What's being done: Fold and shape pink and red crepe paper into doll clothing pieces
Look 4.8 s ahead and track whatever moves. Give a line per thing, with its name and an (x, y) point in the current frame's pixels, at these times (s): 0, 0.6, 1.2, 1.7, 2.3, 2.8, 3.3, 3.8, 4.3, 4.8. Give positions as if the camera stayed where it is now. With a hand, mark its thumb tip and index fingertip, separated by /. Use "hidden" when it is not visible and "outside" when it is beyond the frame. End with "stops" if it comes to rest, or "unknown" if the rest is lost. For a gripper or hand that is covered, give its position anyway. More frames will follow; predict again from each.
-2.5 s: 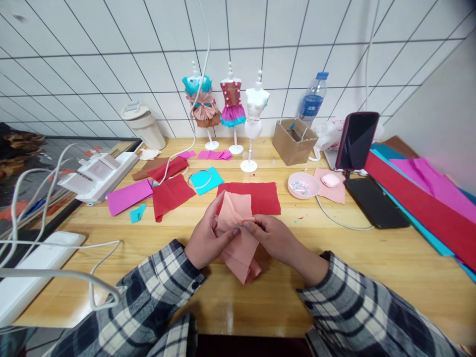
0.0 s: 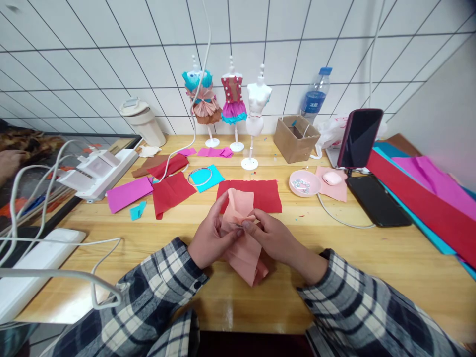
left hand: (246, 230)/(229, 193) (245, 229)/(229, 193) (235, 222)/(228, 195) (237, 222)/(225, 195) (238, 222)/(226, 195) (237, 223)/(226, 196) (239, 224)/(227, 196) (240, 228)/(229, 199) stops

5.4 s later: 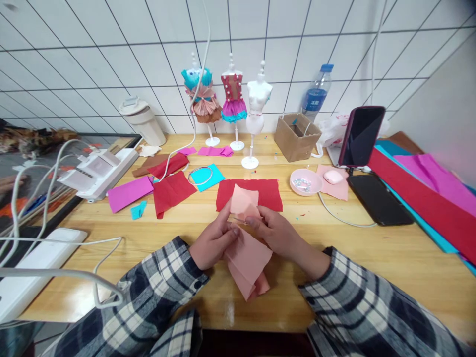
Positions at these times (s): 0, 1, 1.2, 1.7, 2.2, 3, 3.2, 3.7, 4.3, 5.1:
folded pink crepe paper sheet: (242, 252) (143, 166) (156, 179) stops
small pink crepe paper piece: hidden (255, 231) (250, 233) (253, 229) (249, 215) (224, 193) (225, 194) (227, 194) (231, 198) (231, 197)
black thread snips: hidden (273, 237) (275, 240) (274, 206) (275, 204) (256, 212) (254, 215) (255, 219) (251, 218) (249, 215)
left hand: (242, 229)/(232, 199) (149, 168)/(127, 162) (189, 189)/(169, 156) (240, 209)/(253, 201) (225, 195)/(253, 202) (235, 205)/(229, 181) (238, 208)/(235, 184) (238, 211)/(237, 191) (243, 214)/(241, 199) (245, 215)/(242, 197)
right hand: (245, 218)/(249, 224) (272, 215)/(265, 238) (269, 222)/(261, 243) (283, 188)/(274, 214) (264, 204)/(270, 211) (261, 208)/(258, 224) (259, 211)/(258, 227) (260, 209)/(256, 229) (253, 213)/(256, 229) (253, 212)/(256, 227)

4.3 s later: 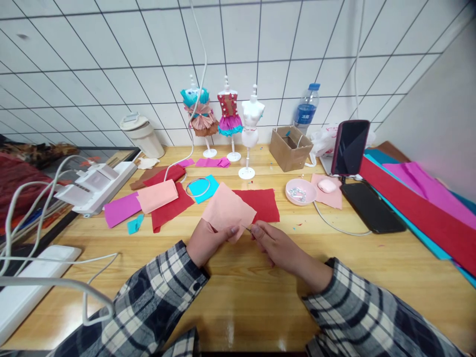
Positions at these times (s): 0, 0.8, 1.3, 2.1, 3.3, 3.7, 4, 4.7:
left hand: (241, 226)/(239, 211) (242, 227)/(239, 209) (243, 228)/(240, 209) (247, 232)/(245, 216) (249, 236)/(246, 221) (250, 235)/(248, 230) (251, 236)/(248, 224) (254, 243)/(251, 238)
right hand: (250, 225)/(254, 240) (250, 224)/(254, 238) (250, 223)/(254, 239) (250, 224)/(255, 239) (250, 225)/(255, 240) (249, 225)/(253, 238) (250, 225)/(254, 239) (248, 225)/(242, 235)

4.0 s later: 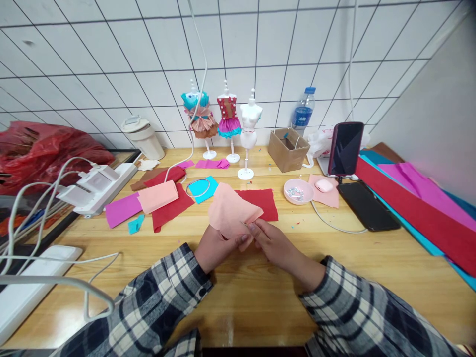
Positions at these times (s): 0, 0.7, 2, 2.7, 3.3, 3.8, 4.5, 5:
small pink crepe paper piece: (234, 213) (234, 214) (228, 212) stops
left hand: (250, 234)/(247, 223) (253, 241)/(250, 237) (242, 227)/(238, 216) (242, 227)/(240, 218) (240, 226)/(238, 214) (244, 230)/(243, 221) (238, 222)/(233, 205) (240, 224)/(233, 206)
right hand: (249, 224)/(253, 237) (247, 224)/(242, 234) (247, 224)/(241, 230) (246, 225)/(240, 228) (247, 223)/(235, 222) (246, 224)/(240, 227) (248, 224)/(240, 228) unknown

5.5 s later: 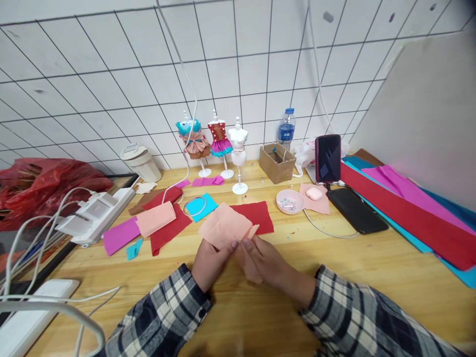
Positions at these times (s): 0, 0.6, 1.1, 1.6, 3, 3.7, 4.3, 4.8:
small pink crepe paper piece: (227, 228) (227, 229) (230, 230) (231, 230) (235, 230) (239, 231) stops
left hand: (239, 239)/(234, 221) (236, 238)/(233, 220) (241, 242)/(233, 217) (243, 242)/(237, 221) (235, 237)/(224, 215) stops

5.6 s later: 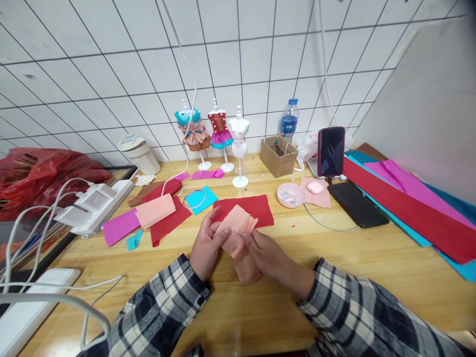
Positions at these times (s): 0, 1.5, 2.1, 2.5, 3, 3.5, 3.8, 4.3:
small pink crepe paper piece: (239, 222) (243, 223) (246, 224) (247, 224) (247, 223) (247, 224) (246, 224) (254, 214)
pink crepe paper strip: (246, 265) (245, 262) (246, 263) (246, 262) (246, 262) (246, 263) (245, 263) (220, 242)
left hand: (231, 228)/(220, 208) (238, 231)/(226, 210) (235, 229)/(225, 210) (238, 231)/(226, 210) (236, 229)/(226, 210) (240, 233)/(227, 212) (240, 233)/(227, 211) (203, 212)/(192, 195)
right hand: (242, 232)/(240, 242) (243, 232)/(239, 239) (243, 232)/(241, 241) (243, 231)/(243, 243) (244, 232)/(241, 241) (242, 233)/(242, 242) (242, 233)/(241, 242) (253, 223)/(253, 234)

